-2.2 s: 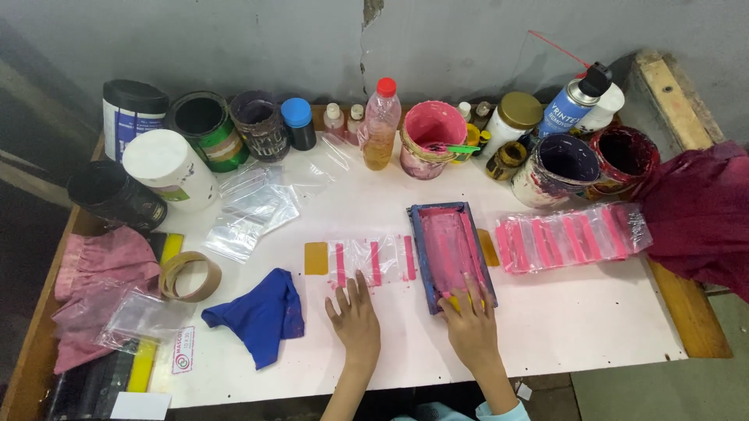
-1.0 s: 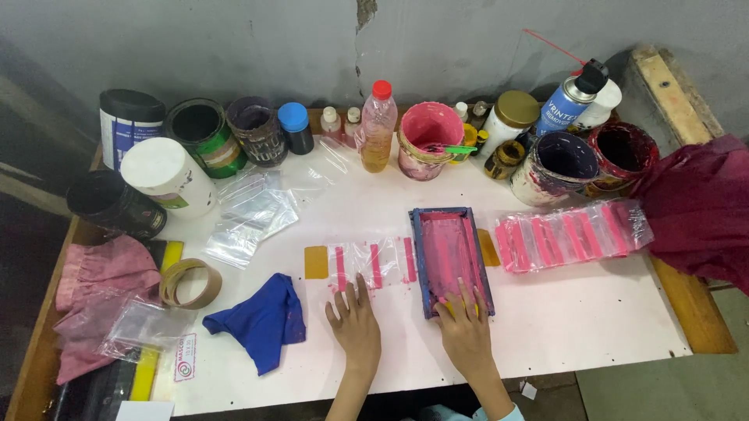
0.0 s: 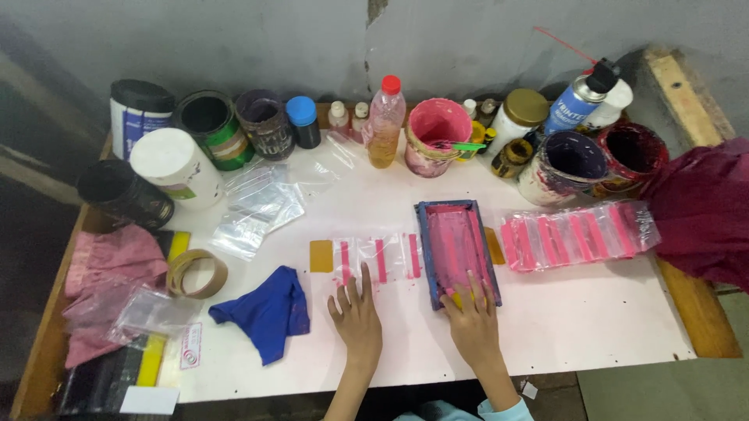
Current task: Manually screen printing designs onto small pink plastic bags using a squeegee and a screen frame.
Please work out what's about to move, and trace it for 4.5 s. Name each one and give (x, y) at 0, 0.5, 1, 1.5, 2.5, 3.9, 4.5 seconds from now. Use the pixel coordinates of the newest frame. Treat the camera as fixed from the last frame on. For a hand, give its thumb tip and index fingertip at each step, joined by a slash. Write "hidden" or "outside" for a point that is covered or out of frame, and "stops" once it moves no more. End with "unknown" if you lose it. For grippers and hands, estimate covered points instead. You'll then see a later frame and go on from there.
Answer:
blue cloth: (268, 312) (314, 324) (354, 370) (360, 358) (368, 278) (387, 284) (367, 333)
left hand: (355, 297)/(362, 265) (306, 351)/(309, 345) (320, 250)/(321, 250) (339, 240)/(337, 243) (358, 223)/(358, 222) (359, 217)/(356, 223) (344, 224)/(339, 227)
right hand: (443, 306)/(444, 298) (351, 356)/(351, 318) (353, 367)/(357, 335) (342, 399)/(341, 355) (357, 293)/(352, 273) (377, 292)/(380, 269) (358, 359)/(345, 330)

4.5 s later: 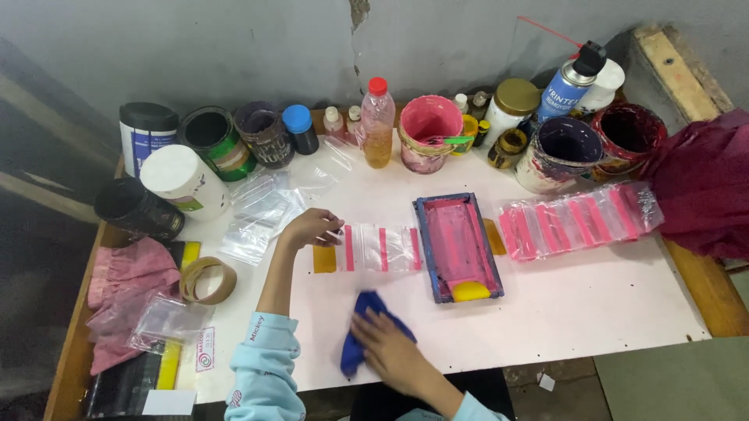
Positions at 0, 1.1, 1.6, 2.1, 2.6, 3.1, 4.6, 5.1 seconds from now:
blue cloth: (372, 327) (388, 311) (396, 315) (393, 322) (398, 342) (412, 318) (364, 245) (363, 245)
left hand: (343, 223)/(339, 227) (378, 320)/(374, 302) (377, 328)/(371, 319) (364, 327)/(375, 312) (388, 335)/(396, 316) (373, 314)/(384, 294) (358, 227)/(350, 221) (359, 231)/(352, 222)
right hand: (364, 353)/(350, 325) (402, 290)/(394, 281) (411, 301)/(403, 287) (404, 343)/(390, 345) (403, 339)/(405, 323) (410, 329)/(406, 333) (364, 250)/(358, 241) (362, 250)/(358, 242)

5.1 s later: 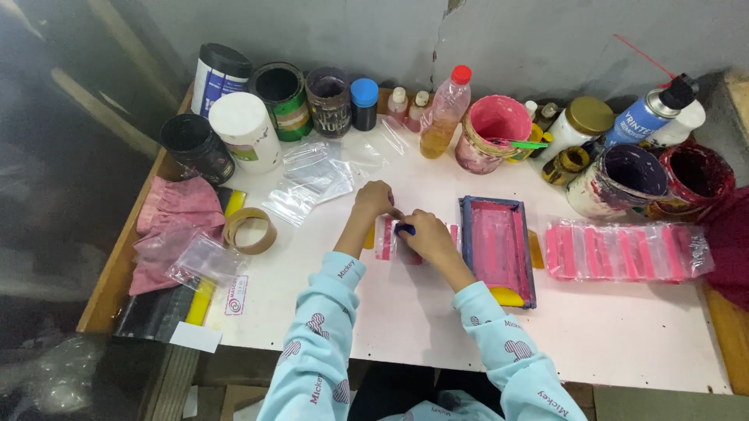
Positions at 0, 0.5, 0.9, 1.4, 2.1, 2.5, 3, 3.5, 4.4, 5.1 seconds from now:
blue cloth: (405, 229) (400, 232) (397, 237) (400, 245) (439, 261) (406, 243) (401, 260) (401, 254) (397, 241) (397, 246)
right hand: (403, 234)/(400, 226) (399, 241)/(398, 235) (399, 246)/(396, 240) (400, 254)/(396, 249) (402, 265)/(397, 261) (406, 247)/(401, 240) (397, 266)/(394, 260) (396, 261)/(393, 256) (396, 244)/(393, 239) (395, 249)/(392, 246)

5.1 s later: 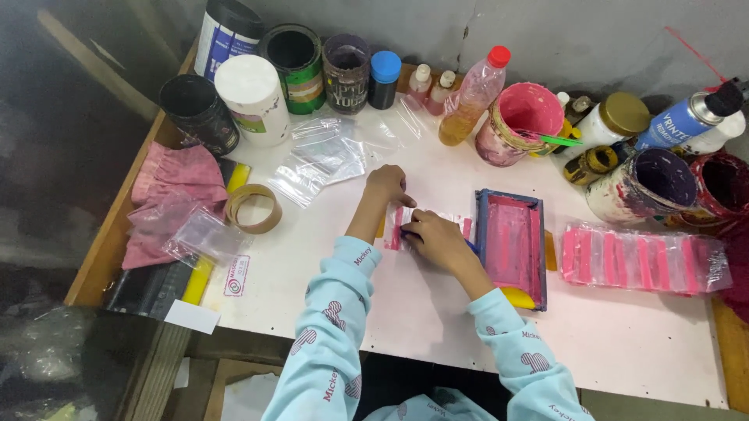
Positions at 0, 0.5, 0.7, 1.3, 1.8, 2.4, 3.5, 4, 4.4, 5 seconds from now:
blue cloth: (411, 235) (411, 233) (411, 241) (427, 230) (429, 234) (433, 237) (426, 224) (423, 234) (451, 212) (472, 193)
left hand: (412, 206)/(404, 194) (412, 205)/(403, 194) (411, 206)/(403, 194) (412, 206)/(403, 194) (412, 205)/(403, 195) (413, 205)/(404, 195) (412, 206)/(404, 196) (414, 205)/(404, 196) (413, 196)/(403, 187) (404, 278)/(412, 251)
right hand: (409, 238)/(405, 234) (410, 235)/(405, 232) (408, 245)/(405, 241) (423, 234)/(417, 228) (425, 237)/(420, 233) (428, 242)/(422, 237) (421, 229)/(417, 225) (419, 240)/(413, 236) (443, 220)/(438, 214) (430, 211)/(420, 214)

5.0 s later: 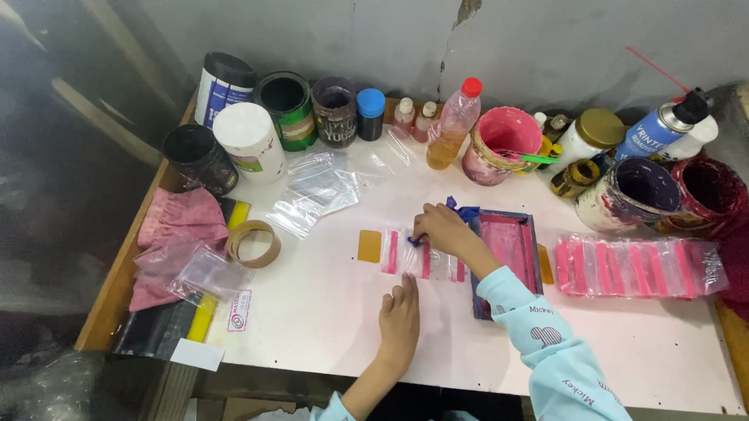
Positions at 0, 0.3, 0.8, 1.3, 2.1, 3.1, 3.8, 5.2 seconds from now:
blue cloth: (461, 215) (459, 201) (462, 205) (459, 217) (423, 246) (435, 267) (418, 254) (444, 301)
left hand: (403, 303)/(408, 277) (405, 309)/(409, 278) (406, 310)/(410, 278) (406, 310)/(412, 279) (379, 226)/(370, 220) (381, 230)/(370, 214) (377, 224)/(373, 215) (374, 223)/(371, 214)
right hand: (422, 236)/(413, 240) (428, 221)/(416, 225) (429, 223)/(414, 227) (422, 239)/(410, 244) (399, 244)/(394, 238) (390, 269)/(390, 269) (389, 258)/(388, 254) (385, 303)/(383, 301)

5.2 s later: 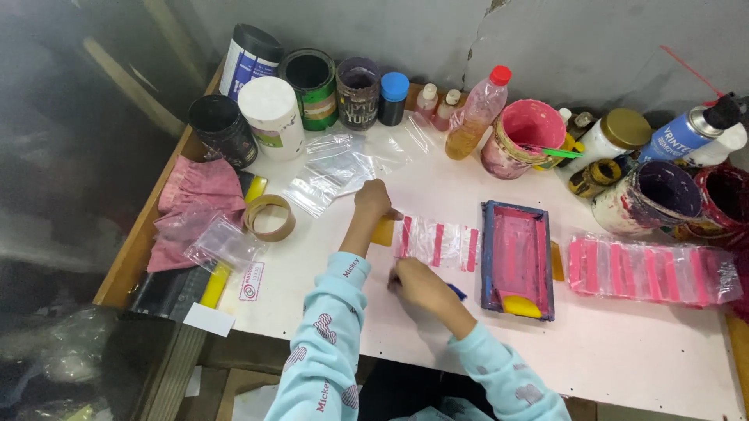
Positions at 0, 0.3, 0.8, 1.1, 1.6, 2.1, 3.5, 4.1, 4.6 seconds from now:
blue cloth: (451, 291) (421, 286) (413, 282) (422, 288) (426, 291) (474, 270) (468, 305) (466, 307) (498, 275)
left hand: (387, 210)/(384, 200) (389, 212)/(390, 204) (392, 213)/(390, 205) (398, 215)/(391, 206) (400, 213)/(390, 204) (405, 209)/(396, 200) (398, 213)/(396, 211) (403, 204)/(402, 199) (411, 275)/(398, 273)
right hand: (392, 289)/(390, 287) (411, 281)/(413, 276) (398, 275)/(395, 270) (391, 268)/(390, 262) (401, 268)/(401, 263) (466, 272)/(465, 263) (459, 299)/(457, 287) (457, 302)/(454, 289) (453, 238)/(449, 239)

